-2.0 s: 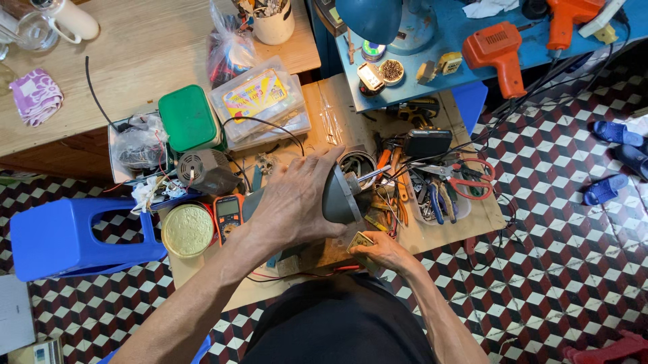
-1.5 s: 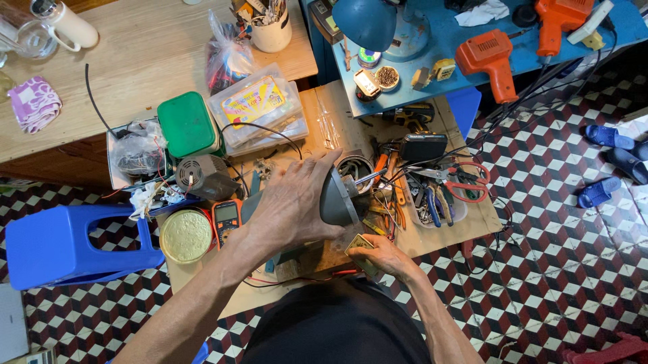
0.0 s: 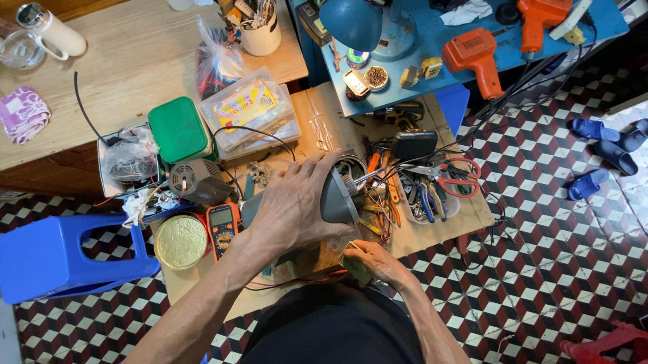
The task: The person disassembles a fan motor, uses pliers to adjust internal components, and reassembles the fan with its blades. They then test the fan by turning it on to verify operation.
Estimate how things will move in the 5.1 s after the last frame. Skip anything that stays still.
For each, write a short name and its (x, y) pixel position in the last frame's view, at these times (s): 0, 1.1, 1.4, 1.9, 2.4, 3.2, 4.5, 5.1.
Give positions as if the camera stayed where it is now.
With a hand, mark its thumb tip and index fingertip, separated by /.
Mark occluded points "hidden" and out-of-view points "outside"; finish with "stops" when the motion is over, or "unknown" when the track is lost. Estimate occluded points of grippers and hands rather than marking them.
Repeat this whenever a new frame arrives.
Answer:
grey fan motor with stand: (324, 202) (353, 205) (361, 202) (355, 183) (347, 169) (362, 163) outside outside
small beige remote control: (353, 257) (372, 262) (378, 259) (374, 248) (367, 240) (376, 237) hidden hidden
left hand: (351, 240)/(337, 149) (381, 246)/(363, 154) (387, 242)/(372, 151) (382, 224)/(364, 130) (375, 209)/(357, 114) (392, 204)/(373, 106) (446, 19)/outside outside
right hand: (346, 247)/(347, 261) (368, 253)/(365, 264) (373, 250)/(370, 260) (368, 237)/(366, 251) (362, 229)/(360, 242) (367, 226)/(372, 241) (420, 14)/(395, 18) outside

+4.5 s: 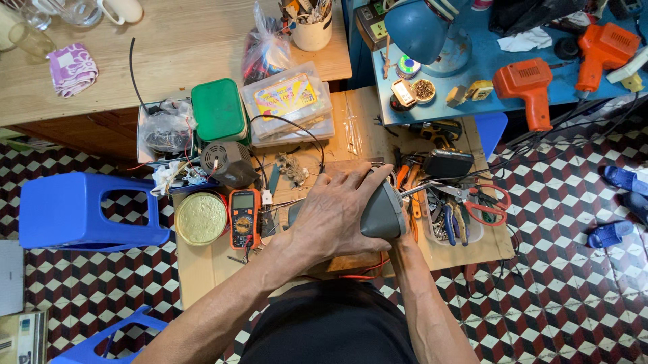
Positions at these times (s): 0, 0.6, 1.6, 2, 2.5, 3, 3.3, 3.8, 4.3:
grey fan motor with stand: (370, 212) (438, 99) (531, 68) (465, 187) (479, 244) (492, 243) (493, 250) (496, 247) (500, 252)
small beige remote control: hidden hidden (585, 42) (528, 225) (542, 296) (552, 315) (555, 320) (555, 326) (557, 331)
left hand: (385, 252)/(386, 162) (470, 73)/(444, 19) (546, 86)/(546, 60) (467, 206)/(464, 178) (492, 267)/(489, 240) (503, 268)/(500, 241) (507, 271)/(503, 243) (514, 272)/(509, 243) (518, 277)/(511, 247)
right hand: (391, 180)/(373, 170) (449, 85)/(433, 81) (586, 33)/(567, 39) (535, 209)/(515, 211) (550, 285)/(528, 280) (554, 300)/(532, 298) (557, 306)/(536, 303) (557, 311)/(537, 311) (561, 317)/(538, 315)

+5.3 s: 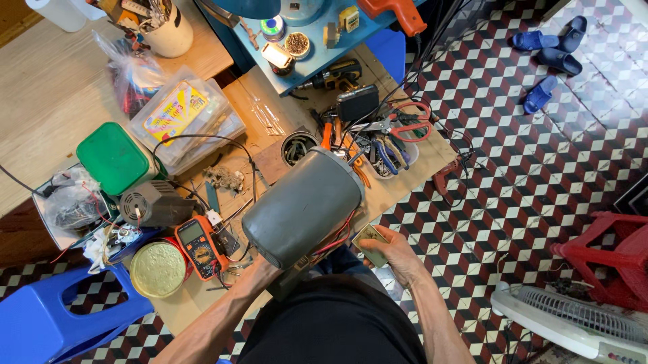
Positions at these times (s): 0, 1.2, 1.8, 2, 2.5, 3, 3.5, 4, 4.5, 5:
grey fan motor with stand: (303, 209) (205, 178) (104, 183) (110, 199) (157, 124) (149, 123) (119, 165) (98, 188) (106, 248) hidden
small beige remote control: (372, 245) (362, 125) (362, 125) (362, 125) (362, 125) (362, 125) (362, 125) (362, 125) (362, 125) hidden
left hand: (328, 222)/(319, 191) (219, 185)/(212, 157) (132, 184)/(146, 184) (133, 186)/(158, 191) (173, 94)/(179, 100) (159, 101)/(179, 114) (122, 146)/(154, 151) (94, 169)/(141, 171) (122, 274)/(146, 265) outside
right hand: (360, 242)/(357, 237) (246, 192)/(238, 159) (161, 217)/(164, 186) (182, 209)/(170, 179) (203, 125)/(187, 96) (217, 149)/(214, 122) (208, 174)/(204, 145) (196, 187)/(194, 160) (124, 274)/(124, 259) outside

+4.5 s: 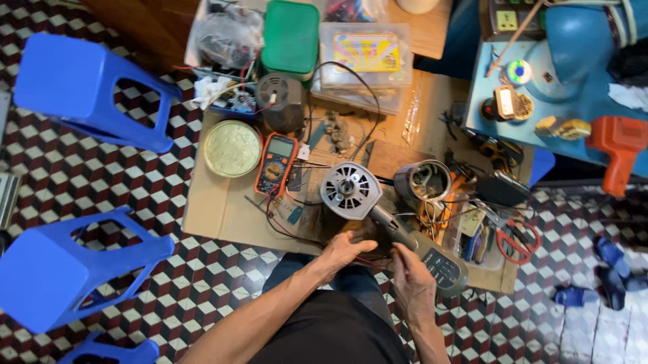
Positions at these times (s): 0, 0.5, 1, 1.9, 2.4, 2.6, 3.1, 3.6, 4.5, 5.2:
left hand: (374, 243)/(366, 236) outside/(262, 336) outside outside outside outside outside outside outside outside/(79, 362)
right hand: (395, 257)/(399, 244) outside/(253, 352) outside outside outside outside outside outside outside outside

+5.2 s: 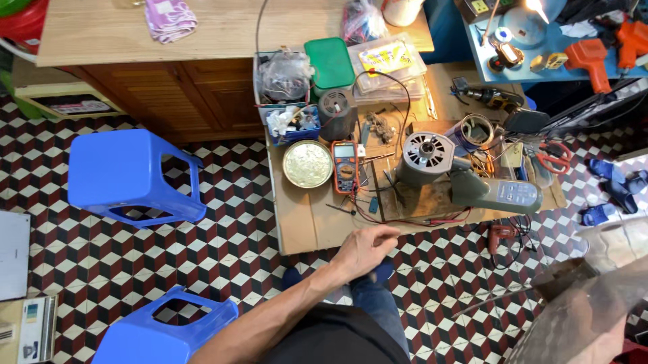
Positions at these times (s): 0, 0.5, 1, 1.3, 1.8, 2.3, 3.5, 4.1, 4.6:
grey fan motor with stand: (433, 164) (448, 150) (431, 172) (427, 175) (430, 165) stops
translucent grey fan blade: (567, 283) (564, 196) (552, 208) (550, 218) (542, 197) (514, 171) (303, 106) (317, 89) (322, 84)
left hand: (393, 243)/(396, 232) (448, 140)/(435, 126) (423, 162)/(423, 149) (420, 166)/(426, 144) (424, 152)/(430, 133) (425, 156)/(424, 135) (292, 140)/(287, 133) (319, 111)/(319, 115) (401, 132)/(391, 126)
right hand: (577, 293)/(602, 284) (584, 179)/(616, 165) (565, 190)/(592, 178) (556, 200)/(586, 191) (557, 172)/(578, 170) (539, 150)/(537, 139) (382, 159)/(381, 128) (484, 166)/(489, 156) (551, 104)/(549, 101)

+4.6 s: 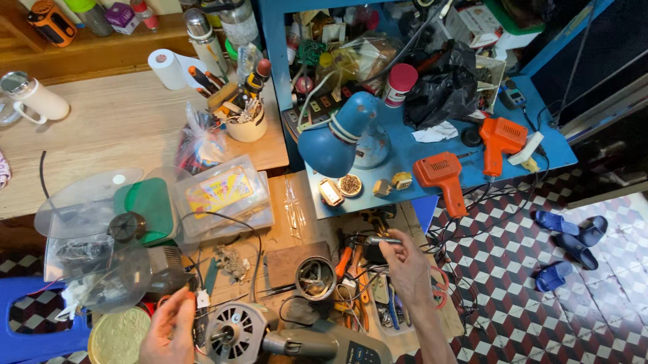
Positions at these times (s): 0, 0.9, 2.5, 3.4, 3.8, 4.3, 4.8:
white jar with red lid: (399, 85) (399, 85) (403, 77) (429, 125) (378, 253) outside (245, 335)
left hand: (192, 303)/(187, 289) (338, 276)/(330, 259) (324, 268)/(327, 267) (346, 290)/(342, 281) (338, 319)/(310, 280) outside/(270, 353) outside/(213, 316)
right hand: (383, 244)/(389, 232) (373, 215)/(374, 198) (414, 84)/(420, 61) (413, 140)/(433, 116) (376, 261)/(400, 230) outside/(323, 327) (228, 342)/(254, 297)

